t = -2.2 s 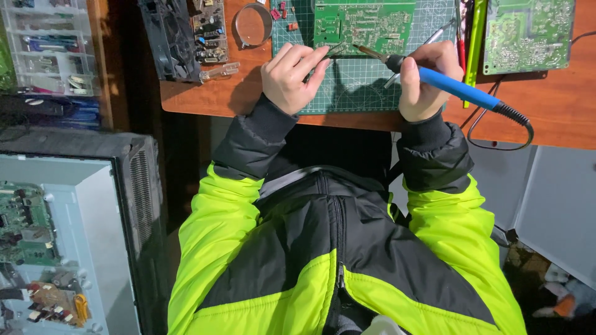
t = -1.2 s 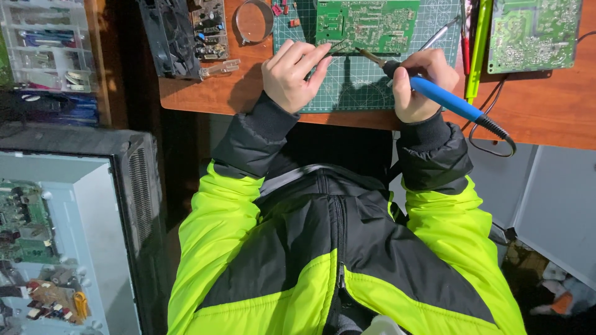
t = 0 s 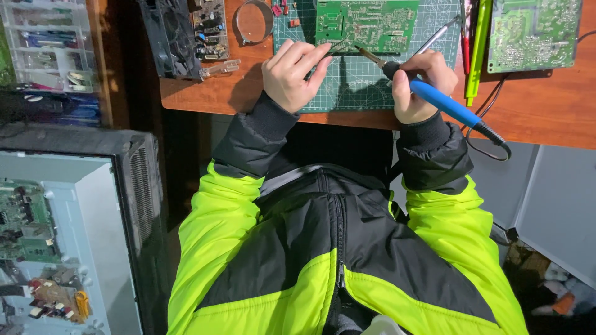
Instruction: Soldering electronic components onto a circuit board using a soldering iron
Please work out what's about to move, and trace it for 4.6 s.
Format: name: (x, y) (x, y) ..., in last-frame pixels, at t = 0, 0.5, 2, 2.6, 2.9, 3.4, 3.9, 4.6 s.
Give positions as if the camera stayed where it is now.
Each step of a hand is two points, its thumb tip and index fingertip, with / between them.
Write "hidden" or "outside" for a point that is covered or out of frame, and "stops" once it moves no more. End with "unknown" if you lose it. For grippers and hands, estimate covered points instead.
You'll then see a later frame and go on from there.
blue-handled soldering iron: (428, 93) (427, 94) (428, 90) (431, 89) (427, 94) (422, 99) stops
right hand: (401, 70)/(404, 70) (398, 71)/(402, 71) (399, 67)/(404, 67) (401, 64)/(404, 67) (397, 72)/(400, 72) (392, 76)/(397, 74) stops

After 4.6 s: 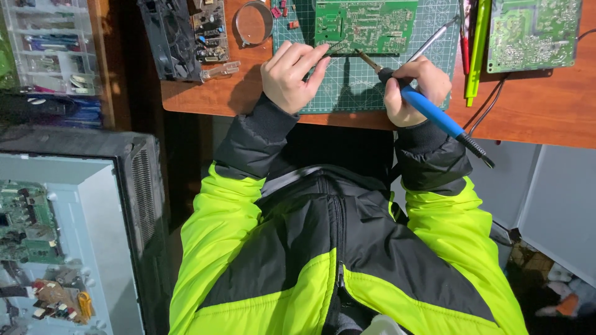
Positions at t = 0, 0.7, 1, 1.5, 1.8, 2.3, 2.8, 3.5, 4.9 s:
blue-handled soldering iron: (420, 103) (420, 104) (418, 103) (434, 85) (438, 73) (438, 70) (440, 71) (433, 84) (424, 101)
right hand: (390, 78)/(396, 75) (391, 79)/(395, 77) (388, 79)/(392, 77) (406, 59)/(409, 63) (402, 47)/(406, 54) (404, 44)/(407, 53) (408, 44)/(409, 56) (404, 57)/(405, 63) (390, 76)/(394, 75)

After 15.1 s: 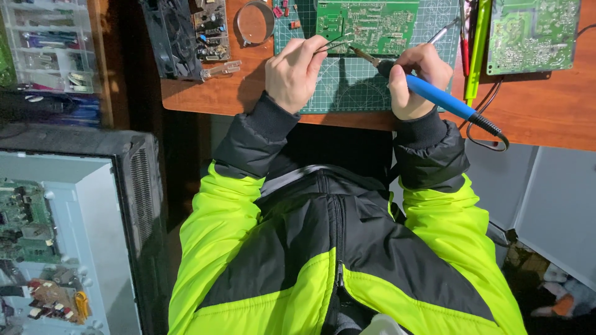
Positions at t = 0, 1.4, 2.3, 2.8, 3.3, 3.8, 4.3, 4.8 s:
right hand: (395, 63)/(400, 66) (398, 65)/(402, 67) (406, 65)/(411, 73) (407, 61)/(411, 72) (410, 59)/(412, 75) (406, 60)/(409, 74) stops

